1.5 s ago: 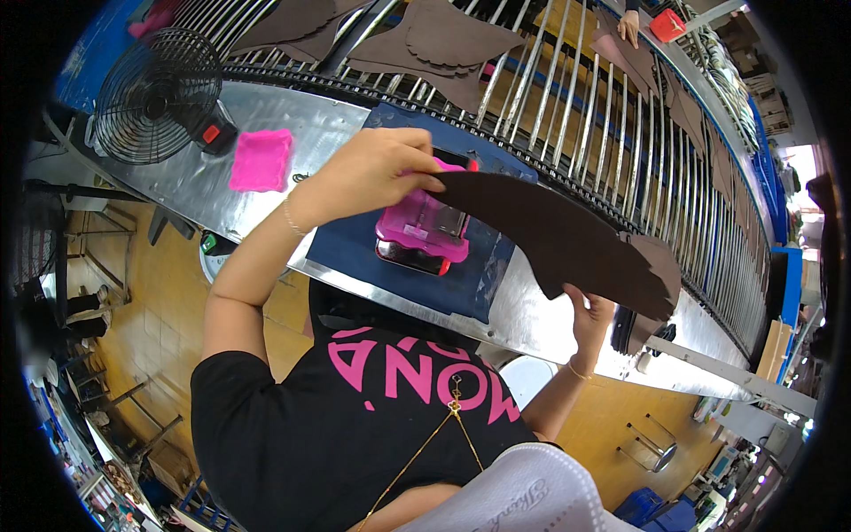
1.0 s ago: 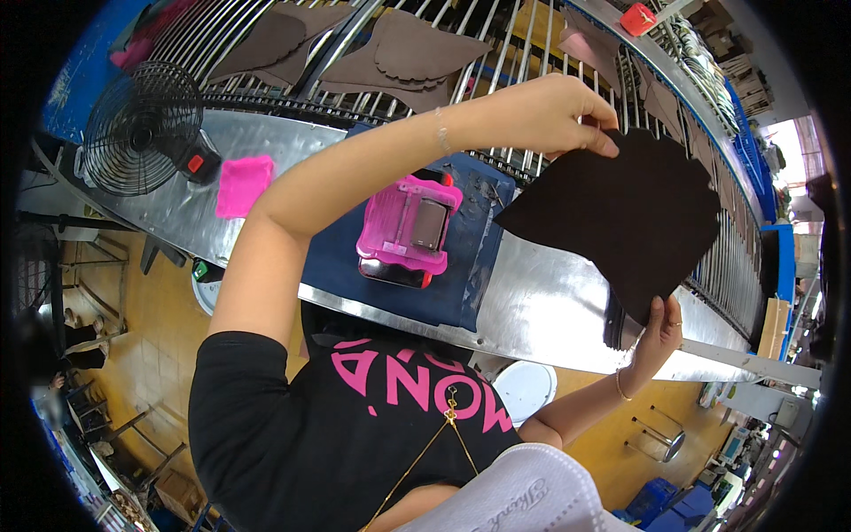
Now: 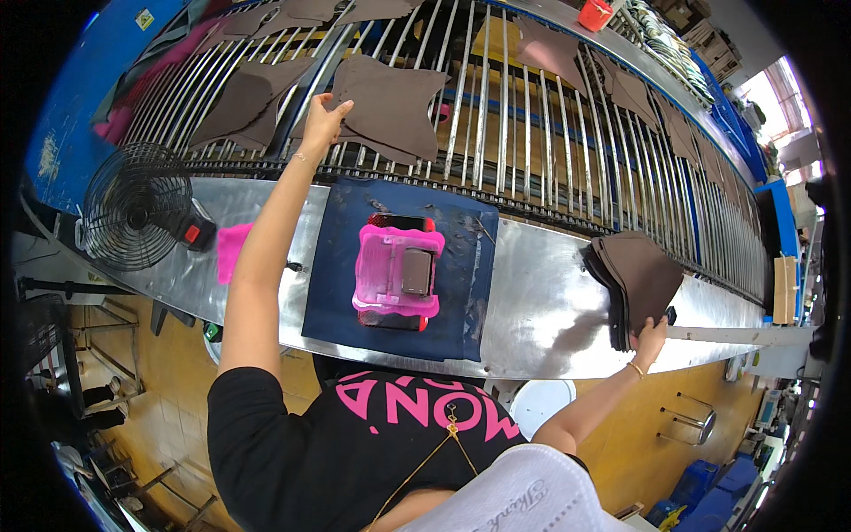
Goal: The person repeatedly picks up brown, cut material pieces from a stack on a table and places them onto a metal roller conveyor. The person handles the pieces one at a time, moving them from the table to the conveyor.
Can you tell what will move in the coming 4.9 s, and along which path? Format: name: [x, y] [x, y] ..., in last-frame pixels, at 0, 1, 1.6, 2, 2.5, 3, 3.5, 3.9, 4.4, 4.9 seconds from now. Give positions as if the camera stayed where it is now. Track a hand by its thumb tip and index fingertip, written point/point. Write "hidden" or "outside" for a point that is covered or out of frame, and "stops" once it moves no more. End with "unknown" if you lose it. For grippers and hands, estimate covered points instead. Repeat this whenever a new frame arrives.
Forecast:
brown scalloped material piece: [392, 104] hidden [358, 104] stops
brown scalloped material piece: [644, 275] [372, 167] [560, 287] [588, 151] [499, 135] stops
brown scalloped material piece: hidden [644, 284] [644, 284] [644, 284] [644, 284] [643, 274] [625, 192] [354, 162] [387, 233] [519, 317]
left hand: [352, 103]/[335, 99] [230, 211]/[231, 194] [422, 267]/[421, 256] [397, 200]/[396, 172] [305, 208]/[301, 178] [344, 196]/[343, 164] [356, 199]/[349, 159] [223, 193]/[231, 187] [283, 231]/[287, 215] [415, 271]/[419, 260]
right hand: [649, 315]/[661, 312] [438, 260]/[435, 258] [585, 323]/[591, 313] [625, 223]/[630, 213] [570, 166]/[582, 166] [638, 320]/[647, 333] [658, 249]/[663, 234] [441, 247]/[453, 238] [489, 282]/[486, 273] [585, 326]/[592, 314]

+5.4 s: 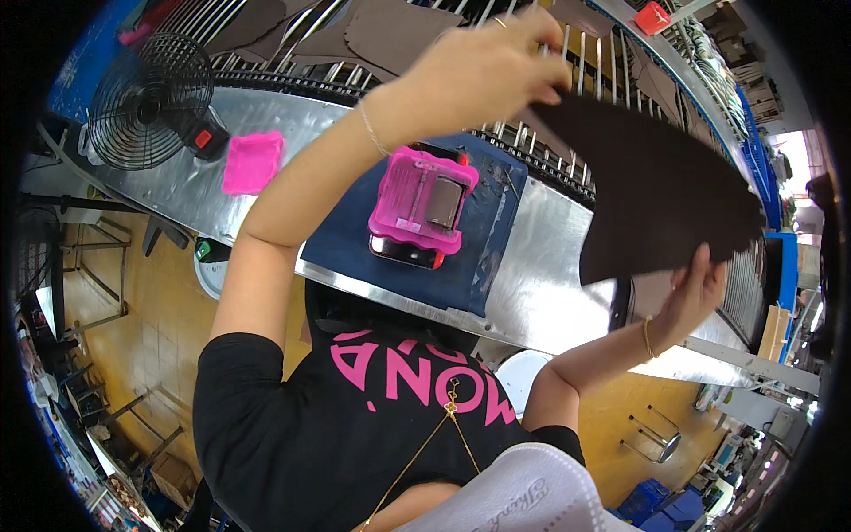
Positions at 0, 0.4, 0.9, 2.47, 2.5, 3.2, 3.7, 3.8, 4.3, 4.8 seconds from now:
brown scalloped material piece: [658, 193] [550, 69] [508, 78] [508, 78] [508, 78] [508, 78] [508, 78] [508, 78] hidden hidden
brown scalloped material piece: [649, 293] [649, 293] [649, 293] [383, 110] [385, 106] [576, 243] [643, 217] [648, 200] [524, 66] [495, 59]
left hand: [544, 87]/[555, 68] [369, 25]/outside [347, 52]/[343, 17] [251, 91]/[255, 76] [250, 94]/[253, 78] [437, 189]/[437, 177] [579, 120]/[586, 106] [602, 92]/[627, 68] [441, 21]/outside [342, 76]/[316, 33]
right hand: [699, 248]/[704, 238] [564, 116]/[583, 115] [593, 145]/[592, 154] [453, 191]/[447, 172] [450, 191]/[443, 171] [576, 298]/[585, 287] [695, 296]/[703, 287] [683, 269]/[685, 265] [523, 107]/[550, 101] [537, 134]/[532, 145]

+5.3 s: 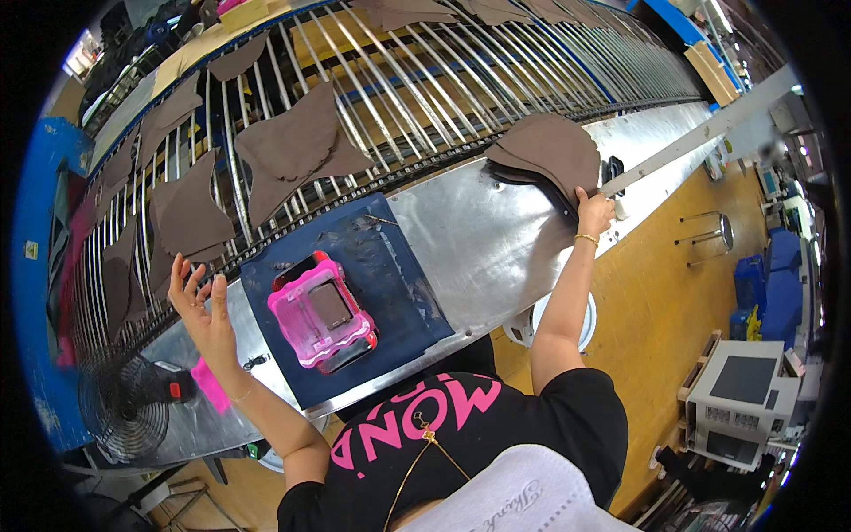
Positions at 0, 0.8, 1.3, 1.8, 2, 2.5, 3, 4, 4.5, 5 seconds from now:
brown scalloped material piece: [552, 150] [176, 293] [205, 365] [425, 241] [480, 187] [369, 123] [286, 147] hidden hidden [266, 163]
brown scalloped material piece: hidden [508, 189] [508, 189] [508, 189] [508, 189] [508, 189] [539, 151] [302, 136] [260, 222] [447, 219]
left hand: [219, 276]/[182, 257] [218, 281]/[215, 262] [188, 361]/[188, 354] [318, 296]/[314, 288] [382, 279]/[375, 250] [327, 128]/[328, 119] [269, 167]/[264, 169] [213, 259]/[220, 246] [179, 352]/[177, 344] [314, 297]/[306, 293]
right hand: [578, 190]/[597, 197] [391, 202]/[382, 190] [351, 282]/[329, 277] [498, 237]/[497, 230] [582, 205]/[579, 205] [584, 181]/[595, 165] [578, 190]/[591, 193] [401, 209]/[397, 205] [353, 275]/[352, 272] [496, 245]/[495, 237]

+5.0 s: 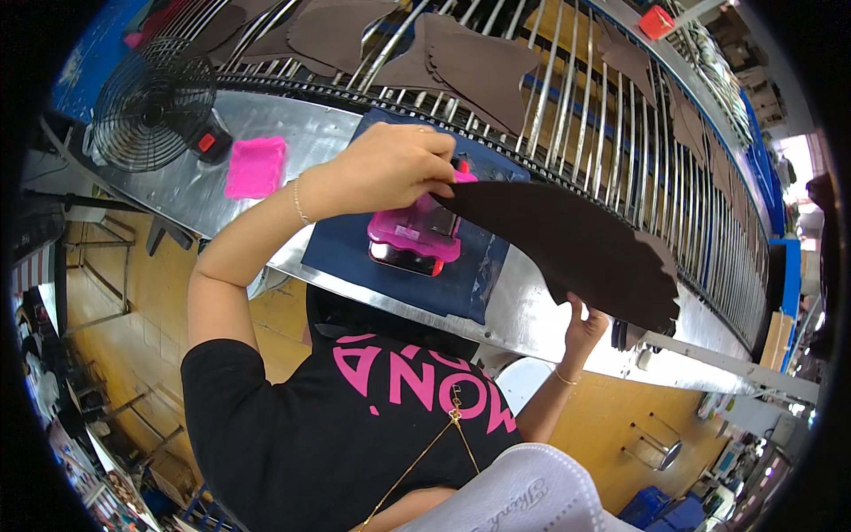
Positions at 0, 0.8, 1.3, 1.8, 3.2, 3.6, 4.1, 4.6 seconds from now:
brown scalloped material piece: [578, 246] [603, 137] [577, 134] [577, 134] [577, 134] [577, 134] [577, 134] hidden
brown scalloped material piece: [658, 253] [658, 253] [658, 253] [656, 275] [452, 131] [540, 244] [637, 265] [584, 105]
left hand: [440, 192]/[436, 182] [372, 120]/[373, 76] [305, 87]/[290, 48] [354, 99]/[338, 57] [294, 135]/[297, 133] [417, 186]/[420, 178] [526, 201]/[528, 184] [357, 111]/[357, 69]
right hand: [568, 295]/[573, 290] [636, 189]/[639, 183] [646, 282]/[656, 290] [631, 315]/[638, 333] [504, 231]/[501, 219] [559, 291]/[564, 276] [675, 315]/[672, 314] [591, 144]/[602, 142]

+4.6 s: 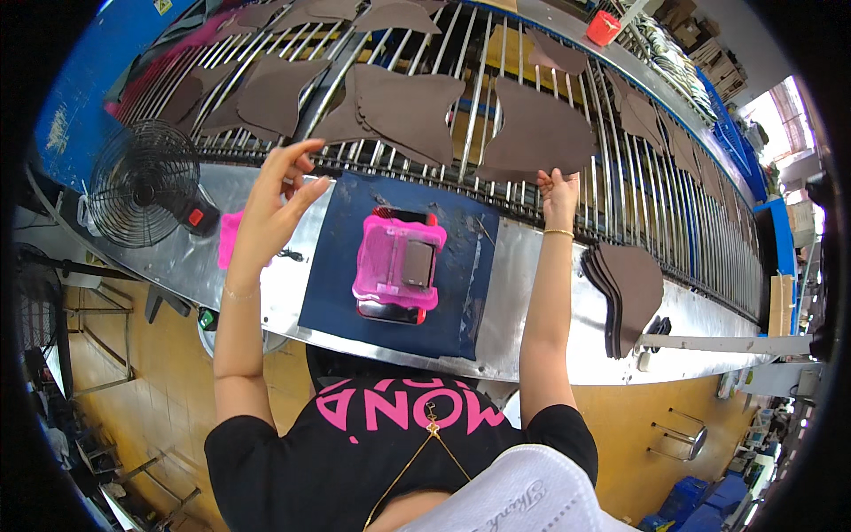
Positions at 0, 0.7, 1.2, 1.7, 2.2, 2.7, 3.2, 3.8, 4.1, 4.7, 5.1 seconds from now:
brown scalloped material piece: [539, 133] [510, 140] [510, 140] [510, 140] [510, 140] [510, 140] [510, 140] [510, 140] [510, 140] hidden hidden
brown scalloped material piece: [633, 286] [634, 280] [634, 283] [584, 141] [364, 151] [480, 261] [614, 269] [563, 149] [540, 116] [508, 127] [508, 127]
left hand: [325, 186]/[319, 147] [335, 183]/[324, 191] [337, 181]/[331, 199] [385, 185]/[376, 149] [212, 188]/[211, 172] [354, 228]/[355, 218] [489, 236]/[486, 228] [565, 67]/[575, 5] [405, 75]/[403, 25] [349, 126]/[339, 82] [343, 146]/[323, 105]
right hand: [553, 168]/[564, 163] [634, 322]/[641, 327] [632, 330]/[640, 340] [608, 245]/[606, 234] [426, 245]/[435, 242] [510, 301]/[512, 296] [628, 340]/[633, 334] [575, 219]/[579, 219] [515, 149]/[530, 142] [544, 171]/[538, 182] [623, 329]/[634, 340]

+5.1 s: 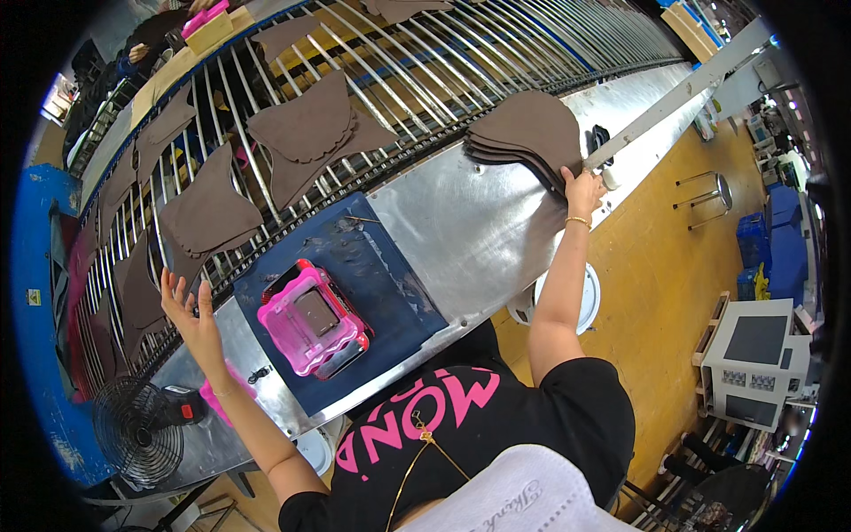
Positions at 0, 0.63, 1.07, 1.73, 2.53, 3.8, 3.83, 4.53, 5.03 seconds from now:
brown scalloped material piece: [535, 130] [426, 74] [183, 279] [301, 303] [401, 167] [287, 148] [287, 148] [287, 148] hidden
brown scalloped material piece: hidden [461, 176] [461, 176] [461, 176] hidden [518, 118] [520, 127] [491, 117] [223, 210]
left hand: [201, 283]/[165, 271] [221, 285]/[160, 275] [159, 371]/[154, 364] [249, 339]/[243, 333] [362, 140]/[345, 108] [250, 197]/[239, 182] [249, 203]/[237, 186] [244, 230]/[230, 200] [150, 317]/[152, 307]
right hand: [563, 169]/[582, 170] [519, 121]/[515, 106] [304, 283]/[305, 267] [405, 257]/[399, 256] [553, 139]/[548, 121] [593, 143]/[594, 131] [590, 148]/[591, 134] [573, 141]/[574, 138] [332, 244]/[333, 230]

